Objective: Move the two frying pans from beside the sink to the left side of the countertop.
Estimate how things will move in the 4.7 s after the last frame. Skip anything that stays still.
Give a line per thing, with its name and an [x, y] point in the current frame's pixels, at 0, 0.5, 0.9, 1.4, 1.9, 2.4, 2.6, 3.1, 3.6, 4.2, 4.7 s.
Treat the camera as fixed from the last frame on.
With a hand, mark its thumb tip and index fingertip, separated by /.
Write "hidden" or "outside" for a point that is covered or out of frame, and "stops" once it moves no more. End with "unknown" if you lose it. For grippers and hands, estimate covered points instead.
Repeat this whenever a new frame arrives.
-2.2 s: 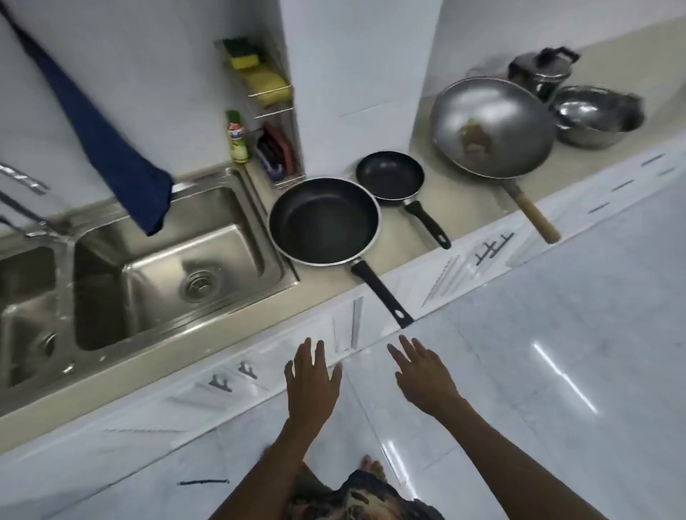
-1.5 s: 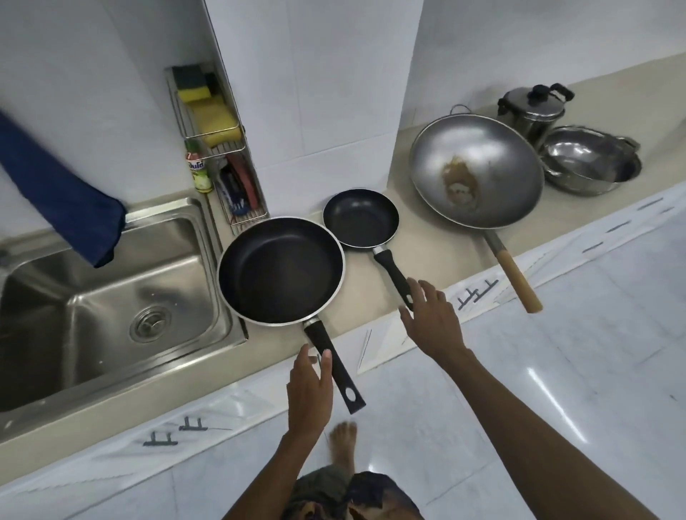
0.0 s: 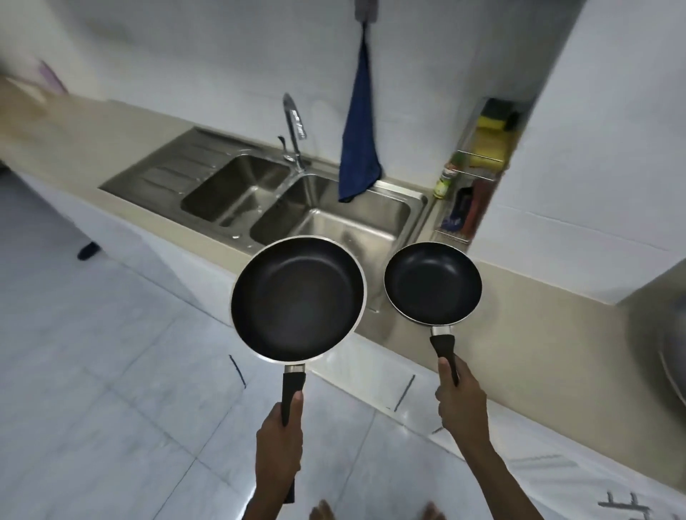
large black frying pan: [298, 299] [83, 288] outside outside outside [22, 106] [42, 104] [69, 101] [76, 101] stops
small black frying pan: [433, 283] [221, 231] [122, 189] [72, 149] [69, 118] [95, 111] [104, 111] [106, 114] [112, 112] [121, 109] [121, 107]
left hand: [296, 394]/[297, 427] [84, 375]/[99, 409] outside/[16, 338] outside outside outside [10, 121]/[13, 136] [28, 114]/[24, 125] [38, 115]/[37, 126] stops
right hand: [442, 360]/[436, 360] [225, 295]/[233, 281] [125, 231]/[133, 220] [63, 175]/[75, 172] [47, 138]/[59, 138] [67, 124]/[80, 125] [71, 122]/[85, 125] [67, 123]/[81, 127] [73, 122]/[87, 125] [83, 118]/[97, 121] [82, 115]/[96, 119]

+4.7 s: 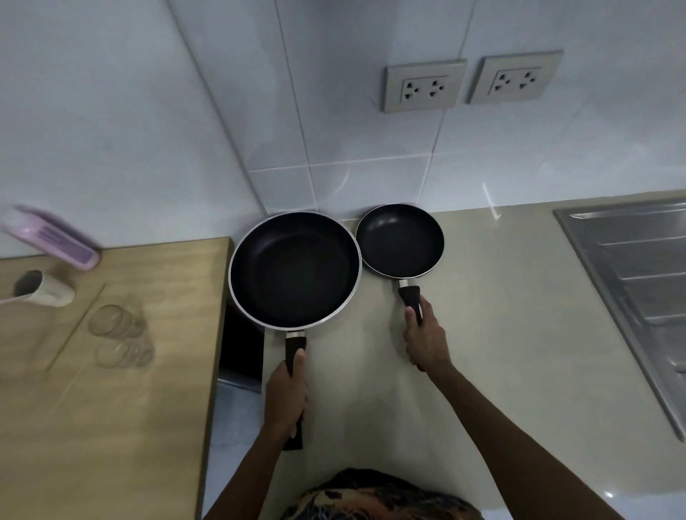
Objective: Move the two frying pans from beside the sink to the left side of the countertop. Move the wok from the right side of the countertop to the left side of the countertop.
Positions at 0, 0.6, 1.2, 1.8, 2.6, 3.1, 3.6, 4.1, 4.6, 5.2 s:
left hand: [301, 352]/[306, 381] [300, 353]/[306, 382] [311, 439]/[311, 471] outside outside outside outside outside outside outside
right hand: [409, 307]/[417, 295] [409, 310]/[414, 299] [415, 385]/[419, 381] outside outside outside outside outside outside outside

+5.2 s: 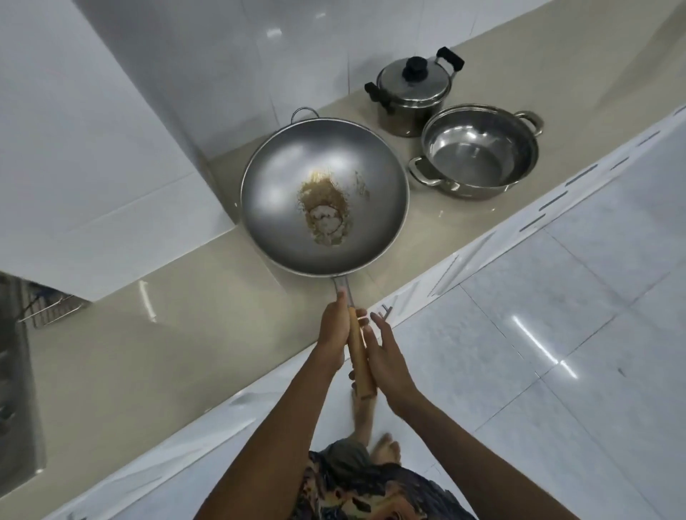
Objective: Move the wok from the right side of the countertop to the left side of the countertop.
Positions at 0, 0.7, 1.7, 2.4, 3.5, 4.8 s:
steel wok with wooden handle: [325, 197] [329, 209] outside outside outside outside
left hand: [341, 289]/[363, 312] [372, 289]/[391, 310] outside outside outside outside
right hand: [363, 326]/[364, 313] [409, 327]/[395, 324] outside outside outside outside

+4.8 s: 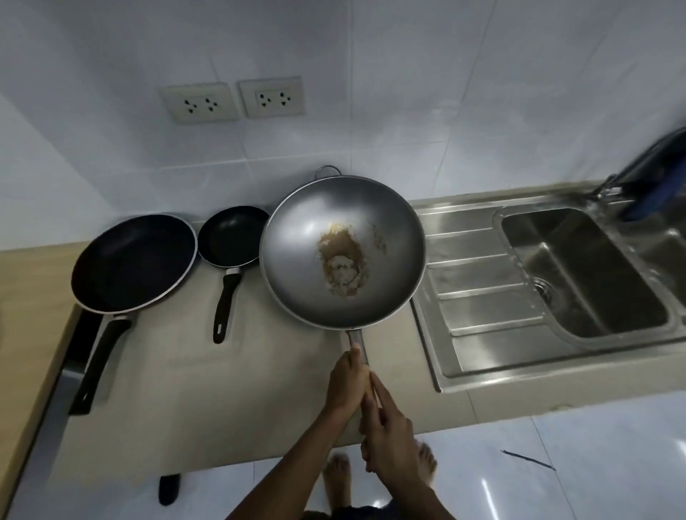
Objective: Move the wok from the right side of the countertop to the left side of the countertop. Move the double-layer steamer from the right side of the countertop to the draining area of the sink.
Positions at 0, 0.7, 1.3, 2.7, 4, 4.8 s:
steel wok with wooden handle: [343, 252] [334, 246] [333, 239] [333, 240] [338, 252] [338, 252]
left hand: [355, 343]/[365, 373] [344, 336]/[350, 360] [344, 331]/[342, 352] [347, 347]/[342, 356] outside/[650, 492] outside
right hand: [368, 397]/[368, 378] [353, 386]/[356, 364] [346, 384]/[357, 360] [359, 391]/[366, 368] outside/[685, 502] outside

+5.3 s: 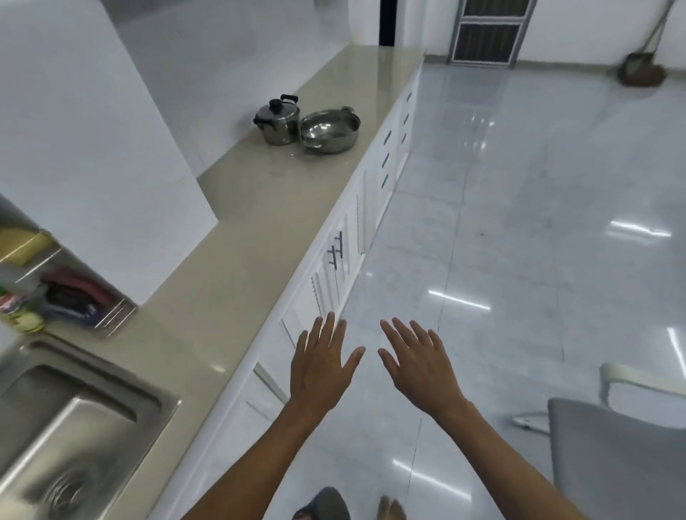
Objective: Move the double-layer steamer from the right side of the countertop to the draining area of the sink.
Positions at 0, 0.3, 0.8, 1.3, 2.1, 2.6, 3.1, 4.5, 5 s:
two-handled steel steamer: [329, 130] [329, 130] [329, 130] [329, 130] [329, 130] [327, 137] [335, 187] outside hidden
left hand: [362, 349]/[342, 320] [373, 246]/[354, 233] [371, 146]/[356, 146] [336, 124]/[321, 126] [308, 138]/[313, 147] [323, 146]/[328, 158] [364, 207]/[360, 210] unknown
right hand: [380, 350]/[384, 322] [385, 250]/[386, 236] [380, 148]/[379, 143] [365, 101]/[362, 99] [342, 103]/[341, 106] [324, 105]/[320, 110] [303, 148]/[297, 157] outside outside

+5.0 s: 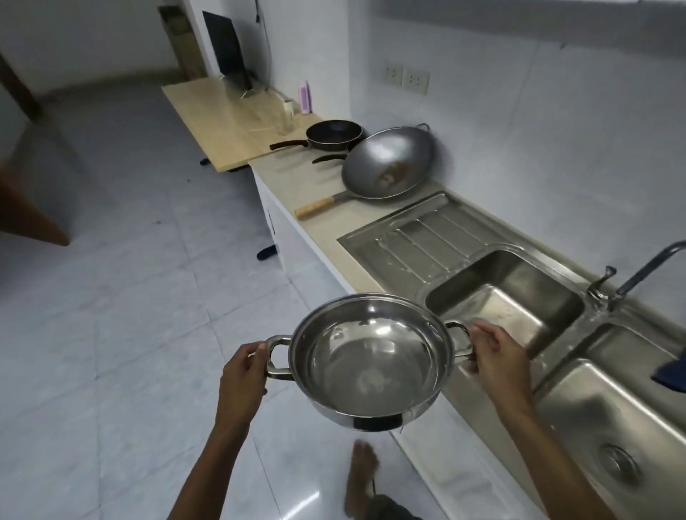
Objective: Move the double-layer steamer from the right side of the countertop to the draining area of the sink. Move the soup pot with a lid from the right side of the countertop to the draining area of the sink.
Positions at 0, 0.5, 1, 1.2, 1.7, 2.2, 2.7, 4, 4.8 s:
two-handled steel steamer: [371, 361] [407, 230] [434, 205] [438, 202] [453, 198] [459, 193] [460, 190] [456, 190] hidden
left hand: [264, 343]/[274, 347] [350, 214]/[352, 225] [386, 215]/[390, 201] [391, 214]/[395, 200] [408, 210]/[409, 204] [410, 205]/[412, 201] [409, 207]/[410, 205] [430, 255]/[434, 237] outside
right hand: [474, 330]/[470, 323] [488, 247]/[490, 250] [504, 242]/[513, 235] [503, 237]/[510, 239] [515, 230]/[521, 230] [514, 229]/[521, 230] [512, 225]/[516, 222] [466, 271]/[482, 266] outside

